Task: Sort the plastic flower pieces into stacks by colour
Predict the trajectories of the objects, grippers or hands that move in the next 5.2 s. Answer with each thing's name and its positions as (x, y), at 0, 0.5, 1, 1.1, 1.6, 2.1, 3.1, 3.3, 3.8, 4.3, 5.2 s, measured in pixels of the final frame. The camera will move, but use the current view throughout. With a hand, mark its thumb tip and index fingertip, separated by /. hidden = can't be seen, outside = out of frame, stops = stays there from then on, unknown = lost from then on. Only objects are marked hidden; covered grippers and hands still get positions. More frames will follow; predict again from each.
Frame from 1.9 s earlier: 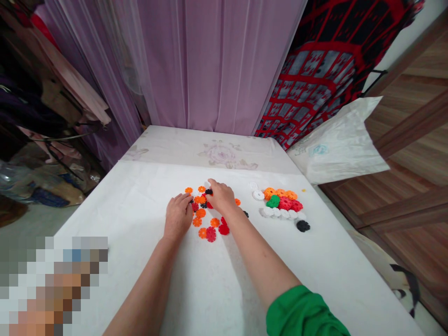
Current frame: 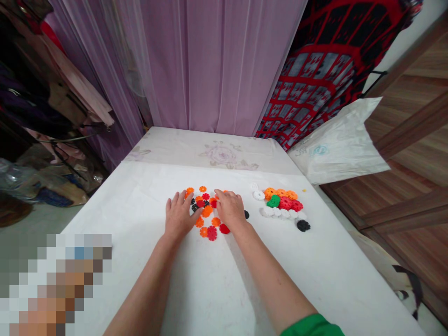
black plastic flower piece: (206, 203) (206, 203) (206, 203) (206, 203) (205, 204) (207, 202) (242, 213) hidden hidden hidden hidden
black plastic flower piece: (195, 207) (195, 207) (195, 207) (195, 207) (195, 207) (195, 207) (195, 207) (195, 207) (196, 206) (192, 201) (246, 214)
left hand: (198, 208)/(192, 194) (194, 207)/(200, 204) (192, 210)/(202, 207) (190, 209)/(200, 207) (187, 204)/(191, 198) (188, 204)/(191, 198) (181, 202)/(189, 196) (180, 203)/(188, 196) (181, 203)/(188, 195) (183, 203)/(189, 196) (185, 203)/(189, 195)
right hand: (219, 202)/(212, 194) (207, 210)/(200, 201) (213, 205)/(207, 198) (215, 205)/(209, 198) (208, 206)/(205, 201) (213, 202)/(209, 201) (245, 204)/(241, 204) (212, 206)/(210, 205) (196, 208)/(198, 203) (198, 205)/(194, 203) (254, 211)/(252, 212)

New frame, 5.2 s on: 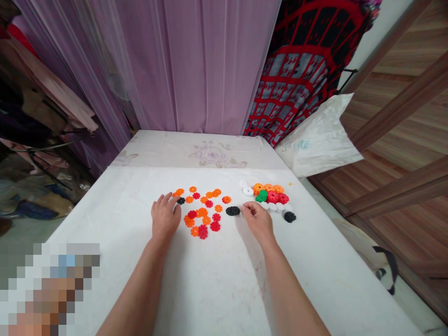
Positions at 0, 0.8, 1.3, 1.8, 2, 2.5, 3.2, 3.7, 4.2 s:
black plastic flower piece: (181, 201) (182, 202) (226, 203) (234, 210) hidden hidden hidden hidden hidden
left hand: (176, 205)/(179, 197) (166, 201)/(167, 191) (170, 200)/(171, 191) (216, 216)/(219, 206) (226, 218)/(225, 203) (219, 223)/(220, 199) (222, 223)/(227, 210) (216, 214)/(221, 200) (184, 204)/(186, 191)
right hand: (243, 207)/(242, 208) (182, 205)/(180, 202) (224, 207)/(226, 196) (238, 213)/(238, 200) (244, 222)/(244, 204) (236, 224)/(240, 203) (237, 226)/(235, 211) (239, 221)/(237, 205) (235, 213)/(231, 204)

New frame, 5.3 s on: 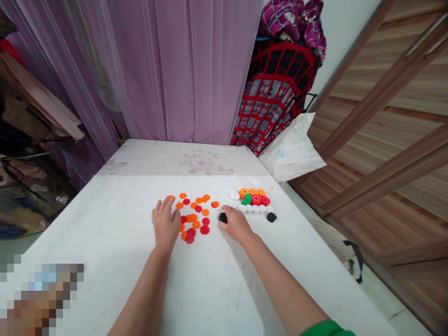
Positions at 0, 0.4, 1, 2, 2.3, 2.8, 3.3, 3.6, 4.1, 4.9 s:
stack of black flower pieces: (223, 217) (254, 222) (260, 219) (264, 216) stops
red plastic flower piece: (204, 230) (204, 230) (204, 230) (204, 230) (204, 230) (204, 230) (204, 230) (204, 230) (204, 230) (215, 227)
left hand: (174, 210)/(175, 199) (175, 209)/(175, 199) (175, 209)/(174, 198) (177, 208)/(175, 199) (177, 207)/(175, 198) (177, 208)/(176, 199) (177, 208)/(177, 199) (178, 211)/(178, 202) (194, 234)/(189, 216) (186, 244)/(187, 237)
right hand: (223, 222)/(221, 211) (252, 225)/(252, 214) (261, 224)/(261, 212) (263, 226)/(258, 225) (263, 225)/(259, 224) (265, 224)/(261, 225) (251, 228)/(246, 228) (226, 229)/(223, 232) (212, 230)/(209, 223) (216, 229)/(213, 228)

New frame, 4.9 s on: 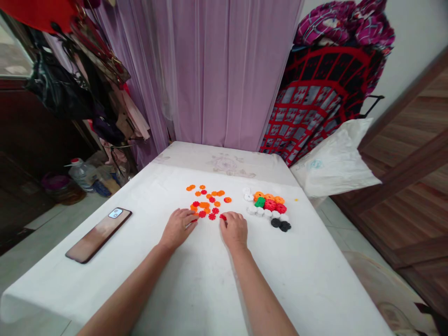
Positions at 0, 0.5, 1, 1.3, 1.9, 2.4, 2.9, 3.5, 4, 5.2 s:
red plastic flower piece: (194, 221) (191, 218) (202, 213) (216, 215) (225, 217) (226, 217) (228, 215) hidden hidden hidden
red plastic flower piece: (216, 211) (216, 211) (216, 211) (216, 211) (216, 211) (216, 211) (216, 211) (216, 211) (216, 211) (230, 215)
left hand: (195, 222)/(198, 218) (194, 219)/(192, 217) (204, 212)/(205, 212) (213, 213)/(210, 215) (185, 198)/(186, 196) (187, 200)/(188, 197) (187, 201)/(188, 197) stops
right hand: (223, 219)/(221, 218) (227, 218)/(224, 217) (226, 219)/(224, 215) (216, 221)/(218, 210) (226, 220)/(226, 216) (226, 220)/(226, 216) (229, 217)/(228, 215) (221, 214)/(219, 209) (215, 215)/(218, 209) (230, 216)/(231, 215)

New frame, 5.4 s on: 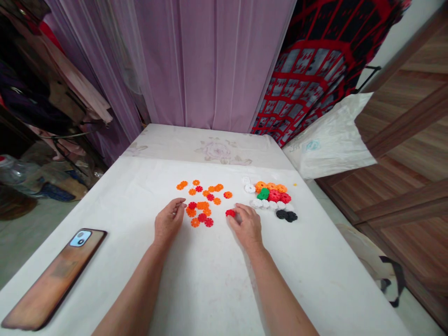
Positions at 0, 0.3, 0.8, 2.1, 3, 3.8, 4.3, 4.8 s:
red plastic flower piece: (227, 196) (227, 196) (227, 196) (227, 196) (230, 212) (230, 212) (230, 212) hidden
red plastic flower piece: (209, 222) (209, 222) (209, 222) (209, 222) (209, 222) (209, 222) (206, 223) (228, 214)
right hand: (232, 214)/(231, 212) (231, 215)/(231, 212) (231, 215)/(232, 212) (227, 198)/(227, 196) (233, 216)/(234, 202) (231, 217)/(229, 208) (211, 225)/(211, 226) (229, 218)/(230, 218)

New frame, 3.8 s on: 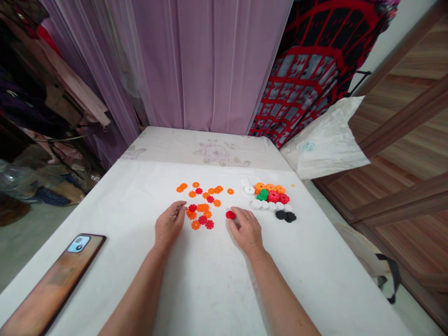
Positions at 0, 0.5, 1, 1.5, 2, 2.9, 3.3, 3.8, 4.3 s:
red plastic flower piece: (209, 224) (208, 225) (229, 215) stops
right hand: (231, 219)/(229, 210) (211, 227)/(211, 228) (229, 219)/(230, 220) (233, 217)/(233, 217) (233, 216)/(233, 217) (203, 226)/(200, 225) stops

